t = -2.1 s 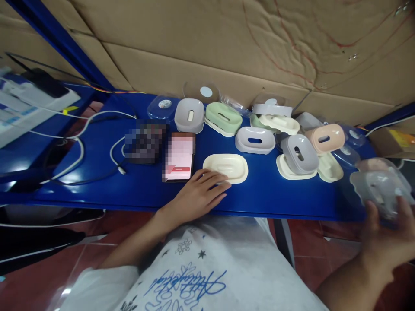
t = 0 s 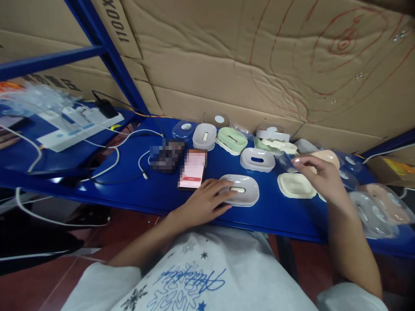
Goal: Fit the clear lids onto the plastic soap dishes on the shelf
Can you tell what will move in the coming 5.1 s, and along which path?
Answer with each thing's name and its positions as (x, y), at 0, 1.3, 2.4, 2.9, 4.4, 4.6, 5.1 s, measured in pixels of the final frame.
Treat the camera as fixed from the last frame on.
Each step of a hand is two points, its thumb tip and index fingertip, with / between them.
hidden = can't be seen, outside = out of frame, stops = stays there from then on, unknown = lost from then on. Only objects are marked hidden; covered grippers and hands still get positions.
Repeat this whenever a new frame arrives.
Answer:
gray slotted soap dish tray: (238, 189) (236, 189) (256, 204) (325, 214) hidden hidden (308, 188)
clear lid with round sticker: (290, 162) (237, 186) (256, 200) (327, 211) hidden hidden (309, 185)
cream soap dish base: (296, 185) (296, 185) (296, 185) (287, 184) (245, 186) (241, 187) hidden
lavender slotted soap dish tray: (257, 159) (257, 159) (257, 159) (257, 159) (244, 174) (240, 176) (240, 172)
clear lid with round sticker: (241, 130) (241, 130) (241, 130) (241, 130) (241, 130) (240, 127) (251, 155)
left hand: (230, 204)/(238, 193) (230, 202)/(234, 185) (241, 201)/(244, 185) (274, 201)/(280, 199) (234, 186)/(233, 182) (232, 188)/(230, 183) (231, 184)/(241, 163)
right hand: (293, 164)/(292, 163) (250, 203)/(244, 184) (269, 222)/(264, 204) (328, 233)/(337, 213) (246, 141)/(244, 130) (240, 132)/(239, 124) (255, 159)/(259, 145)

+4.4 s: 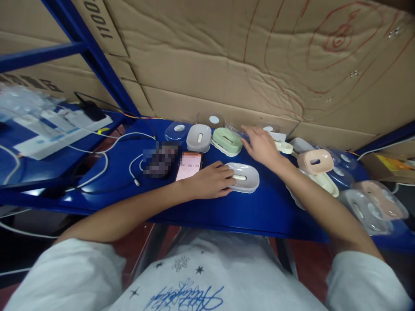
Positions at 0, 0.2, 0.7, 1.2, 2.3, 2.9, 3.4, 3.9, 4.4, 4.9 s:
lavender slotted soap dish tray: (241, 177) (237, 179) (237, 175) (240, 171) (237, 172) (237, 172) (236, 171) (262, 167) (271, 169) (271, 169)
clear lid with round sticker: (235, 130) (236, 129) (247, 157) (240, 166) (238, 169) (236, 168) (237, 168) (262, 164) (271, 166) (271, 166)
green slotted soap dish tray: (227, 140) (227, 140) (227, 140) (227, 140) (227, 140) (227, 140) (227, 140) (233, 158) (231, 169) (233, 163)
cream soap dish base: (224, 150) (224, 150) (224, 150) (224, 150) (224, 150) hidden hidden (233, 170) (230, 183) (232, 174)
left hand: (231, 189)/(229, 186) (229, 192)/(226, 187) (228, 187)/(237, 166) (226, 176)/(234, 164) (228, 177)/(237, 165) (227, 176)/(235, 164) (224, 163)/(232, 155) (229, 165)/(231, 159) (224, 190)/(230, 173) (220, 177)/(227, 162)
right hand: (242, 143)/(240, 132) (236, 134)/(234, 126) (252, 162)/(255, 147) (248, 178)/(247, 161) (244, 185)/(240, 163) (244, 182)/(236, 166) (244, 183)/(238, 166) (254, 177)/(250, 158) (247, 178)/(238, 174) (250, 175)/(239, 168)

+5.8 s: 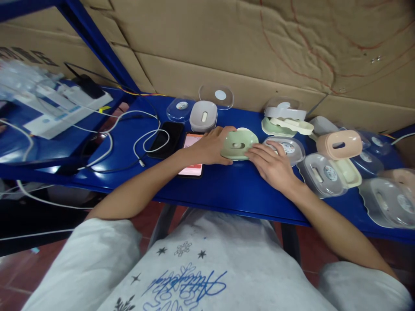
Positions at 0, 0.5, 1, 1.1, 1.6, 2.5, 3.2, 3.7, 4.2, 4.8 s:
green slotted soap dish tray: (239, 144) (243, 142) (253, 139) (262, 135) (274, 134) (237, 159) (238, 151) (244, 155) (236, 150) (234, 150)
cream soap dish base: (239, 157) (239, 157) (241, 154) (240, 149) (241, 149) hidden hidden hidden hidden hidden
clear lid with round sticker: (216, 97) (216, 97) (216, 97) (216, 97) (216, 97) (216, 97) (217, 100) (241, 150) (237, 146) (235, 146)
left hand: (232, 165)/(237, 130) (237, 164)/(242, 127) (241, 162)/(244, 121) (242, 160)/(243, 121) (236, 165)/(230, 162) (219, 170)/(228, 165) (218, 99)/(223, 93) (236, 152)/(240, 146) (232, 159)/(238, 145) (226, 157)/(233, 145)
right hand: (255, 158)/(244, 154) (261, 155)/(249, 147) (271, 153)/(259, 145) (281, 150)/(269, 140) (280, 150)/(277, 139) (239, 178)/(235, 169) (248, 167)/(238, 155) (248, 166)/(246, 143) (250, 164)/(245, 144) (249, 163)/(240, 149)

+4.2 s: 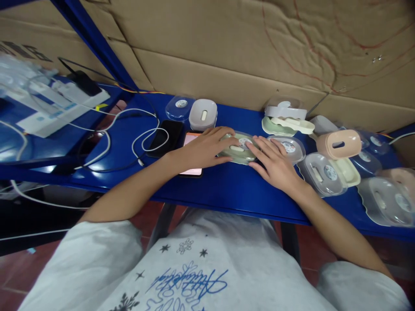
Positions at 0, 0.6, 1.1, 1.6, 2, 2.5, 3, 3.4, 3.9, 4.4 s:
lavender slotted soap dish tray: (287, 150) (287, 150) (280, 150) (235, 137) (239, 136) (227, 129) stops
clear lid with round sticker: (288, 148) (288, 148) (281, 146) (235, 133) (239, 133) (228, 125) stops
green slotted soap dish tray: (238, 149) (236, 150) (235, 122) (231, 109) stops
clear lid with round sticker: (238, 145) (236, 145) (235, 118) (232, 105) stops
cream soap dish base: (294, 124) (294, 124) (294, 124) (294, 124) (290, 123) (249, 162) (245, 160) (243, 173) (247, 172) (246, 172)
lavender slotted soap dish tray: (286, 112) (286, 112) (286, 112) (286, 112) (286, 112) (286, 112) (280, 123) (246, 155) stops
left hand: (233, 158)/(239, 144) (227, 156)/(233, 144) (224, 134)/(230, 122) (203, 117)/(205, 109) (231, 150)/(236, 139) (238, 174)/(244, 167) (234, 171)/(243, 164) (232, 170)/(238, 160) (233, 172)/(234, 162) (232, 169)/(234, 162)
right hand: (251, 163)/(246, 143) (249, 162)/(240, 148) (280, 160)/(281, 138) (241, 148)/(238, 129) (293, 134)/(295, 121) (262, 164)/(257, 158) (280, 137)/(280, 130) (248, 173)/(242, 167) (278, 142)/(279, 128) (282, 112)/(287, 98)

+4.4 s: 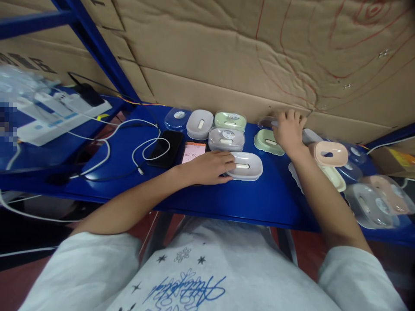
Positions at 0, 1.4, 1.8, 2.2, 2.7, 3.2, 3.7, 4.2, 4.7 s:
lavender slotted soap dish tray: (244, 165) (242, 166) (241, 168) (242, 168) (240, 169) (241, 172) stops
clear lid with round sticker: (272, 122) (242, 163) (242, 164) (242, 165) (240, 166) (241, 168) stops
left hand: (230, 177)/(232, 171) (232, 181)/(243, 154) (231, 182)/(244, 154) (231, 180)/(242, 153) (233, 184)/(240, 156) (233, 187)/(238, 156) (232, 191)/(238, 159) (232, 188)/(240, 160) (234, 189)/(242, 160)
right hand: (274, 125)/(278, 113) (247, 177)/(238, 163) (246, 181)/(237, 167) (245, 180)/(236, 167) (243, 183)/(235, 171) (242, 187)/(233, 175) (244, 187)/(235, 174) stops

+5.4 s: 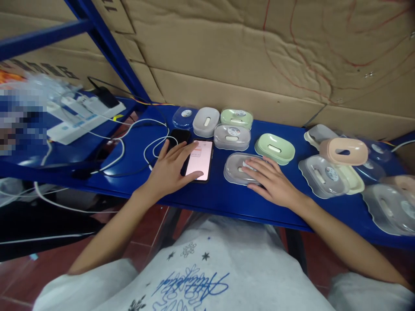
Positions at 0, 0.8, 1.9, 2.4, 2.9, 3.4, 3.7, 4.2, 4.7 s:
lavender slotted soap dish tray: (245, 170) (242, 113) (233, 111) stops
clear lid with round sticker: (246, 167) (243, 107) (234, 107) stops
green slotted soap dish tray: (275, 149) (276, 148) (261, 161) (269, 152) (257, 174) (251, 178) (259, 179) (255, 162) (252, 168)
cream soap dish base: hidden hidden (257, 184) (247, 177) (246, 160) (249, 160) (259, 156) (253, 180) (251, 183)
left hand: (202, 173)/(199, 145) (241, 129)/(244, 104) (246, 190)/(255, 178) (241, 189)/(235, 184) (241, 175)/(233, 171) (240, 170)/(238, 165) (244, 201)/(247, 187) (236, 179)/(238, 171) (240, 183)/(242, 177)
right hand: (249, 186)/(240, 168) (281, 159)/(277, 145) (263, 169)/(257, 161) (279, 160)/(275, 149) (276, 178)/(269, 172) (259, 179)/(250, 167) (272, 167)/(266, 162) (275, 174)/(265, 173) (262, 182)/(253, 171)

